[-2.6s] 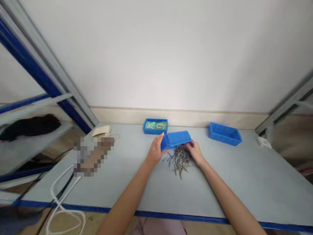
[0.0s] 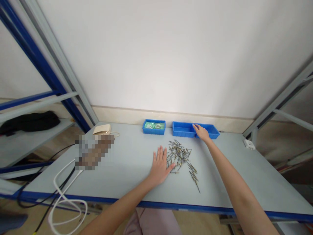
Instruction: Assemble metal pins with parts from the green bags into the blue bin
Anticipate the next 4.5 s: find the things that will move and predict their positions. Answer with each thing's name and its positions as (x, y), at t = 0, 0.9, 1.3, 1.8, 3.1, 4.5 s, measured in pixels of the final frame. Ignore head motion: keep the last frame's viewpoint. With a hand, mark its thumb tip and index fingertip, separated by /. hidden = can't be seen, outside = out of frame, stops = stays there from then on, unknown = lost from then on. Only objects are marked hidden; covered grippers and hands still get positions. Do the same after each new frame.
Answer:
blue plastic bin: (154, 127) (154, 127) (154, 127) (154, 127) (154, 127) (152, 137)
pile of metal pins: (179, 156) (179, 155) (179, 149) (178, 151) (185, 145) (181, 150)
bunch of small green bags: (155, 125) (155, 125) (155, 125) (155, 125) (155, 126) (157, 158)
left hand: (174, 163)/(166, 149) (182, 166)/(174, 147) (180, 155)/(176, 142) (175, 143)/(167, 137) (146, 127)/(145, 124) (146, 148)/(149, 141)
right hand: (193, 125)/(195, 126) (181, 166)/(182, 150) (179, 156)/(180, 142) (186, 140)/(189, 136) (171, 150)/(164, 149) (165, 136)/(160, 127)

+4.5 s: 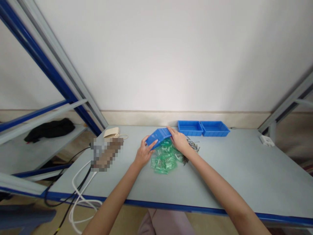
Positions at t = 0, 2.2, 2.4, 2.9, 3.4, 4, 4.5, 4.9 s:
blue plastic bin: (158, 137) (166, 129) stops
metal pin: hidden hidden hidden hidden hidden (191, 140) (209, 128) (212, 129)
left hand: (154, 149)/(156, 141) (160, 129)/(156, 132) (159, 129)/(156, 132) (157, 134)/(152, 129) (155, 132)/(158, 131) (160, 134)/(161, 130) (160, 136)/(155, 128) (161, 135)/(158, 127)
right hand: (172, 136)/(167, 126) (169, 147)/(165, 143) (171, 145)/(167, 142) (177, 139)/(173, 136) (190, 142)/(188, 141) (190, 141)/(190, 143) (211, 130)/(210, 130) (214, 131)/(212, 131)

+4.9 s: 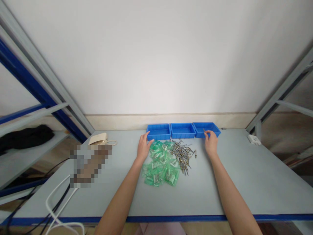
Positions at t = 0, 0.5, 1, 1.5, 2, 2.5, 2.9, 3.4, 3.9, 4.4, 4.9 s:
metal pin: (204, 131) (202, 131) (200, 132) (171, 149) (171, 150) (170, 150) (171, 150) (170, 150) (170, 148) (181, 130) hidden
left hand: (153, 140)/(150, 131) (152, 137)/(144, 129) (152, 139)/(143, 130) (166, 149)/(168, 148) (167, 149)/(167, 150) (169, 149)/(167, 150) (169, 150)/(168, 151) (169, 150)/(168, 150) (167, 148)/(165, 154) (163, 143)/(159, 155) (163, 144)/(161, 153)
right hand: (206, 133)/(205, 133) (203, 133)/(202, 133) (201, 133)/(200, 133) (173, 149)/(172, 150) (172, 150)/(171, 151) (172, 149)/(172, 151) (172, 149)/(172, 152) (172, 149)/(171, 153) (172, 145)/(172, 147) (189, 142)/(188, 142) (194, 152)/(194, 153)

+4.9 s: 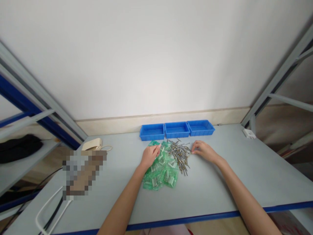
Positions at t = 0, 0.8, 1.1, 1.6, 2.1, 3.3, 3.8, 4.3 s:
metal pin: (192, 152) (165, 148) (166, 149) (166, 150) (167, 149) (180, 131) hidden hidden
metal pin: hidden hidden hidden hidden hidden (193, 147) (166, 151) (166, 150)
left hand: (160, 145)/(159, 155) (163, 149)/(161, 150) (164, 150)/(162, 152) (165, 151)/(163, 151) (164, 150)/(163, 151) (160, 146)/(160, 148) (164, 152)/(164, 152) (164, 150)/(163, 152)
right hand: (192, 151)/(192, 152) (168, 148)/(167, 149) (168, 148)/(167, 151) (168, 148)/(167, 153) (167, 148)/(168, 151) (194, 147)/(195, 148) (167, 150)/(168, 154) (167, 150)/(167, 151)

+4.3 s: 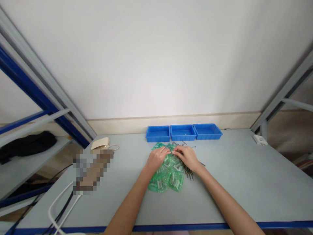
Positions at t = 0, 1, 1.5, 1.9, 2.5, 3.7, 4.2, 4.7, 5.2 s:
metal pin: (172, 152) (173, 151) (183, 128) hidden hidden hidden hidden hidden hidden
metal pin: hidden hidden (201, 161) (199, 160) (173, 152) (171, 152) (172, 151) (185, 131) hidden
left hand: (169, 152)/(168, 153) (169, 151)/(170, 154) (164, 146)/(166, 155) (165, 147)/(166, 156) (171, 154)/(172, 153) (169, 153)/(170, 152) (170, 153)/(169, 155) (165, 148)/(166, 152) (165, 148)/(166, 154)
right hand: (173, 152)/(173, 154) (175, 151)/(173, 152) (186, 125)/(186, 133) (203, 162)/(202, 159) (174, 149)/(175, 152) (174, 150)/(176, 158) (174, 151)/(174, 153) (185, 125)/(188, 135) (183, 149)/(181, 149)

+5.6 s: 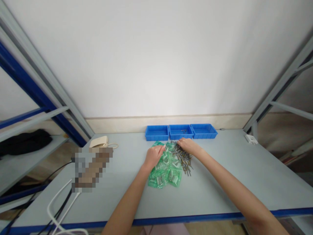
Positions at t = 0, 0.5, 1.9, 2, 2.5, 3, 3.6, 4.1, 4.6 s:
metal pin: (175, 141) (170, 147) (170, 150) (172, 150) (172, 150) (173, 150) (175, 136) hidden hidden
metal pin: hidden hidden hidden hidden hidden hidden hidden (181, 155) (176, 151)
left hand: (164, 146)/(165, 152) (168, 150)/(169, 149) (169, 150)/(166, 153) (170, 151)/(167, 152) (169, 151)/(168, 154) (170, 152)/(170, 153) (166, 147)/(164, 154) (167, 147)/(165, 155) (172, 154)/(174, 150)
right hand: (182, 145)/(179, 147) (170, 148)/(171, 148) (172, 150)/(171, 152) (173, 149)/(174, 155) (173, 150)/(172, 151) (174, 148)/(175, 155) (174, 134)/(176, 142) (182, 157)/(182, 157) (176, 151)/(175, 152)

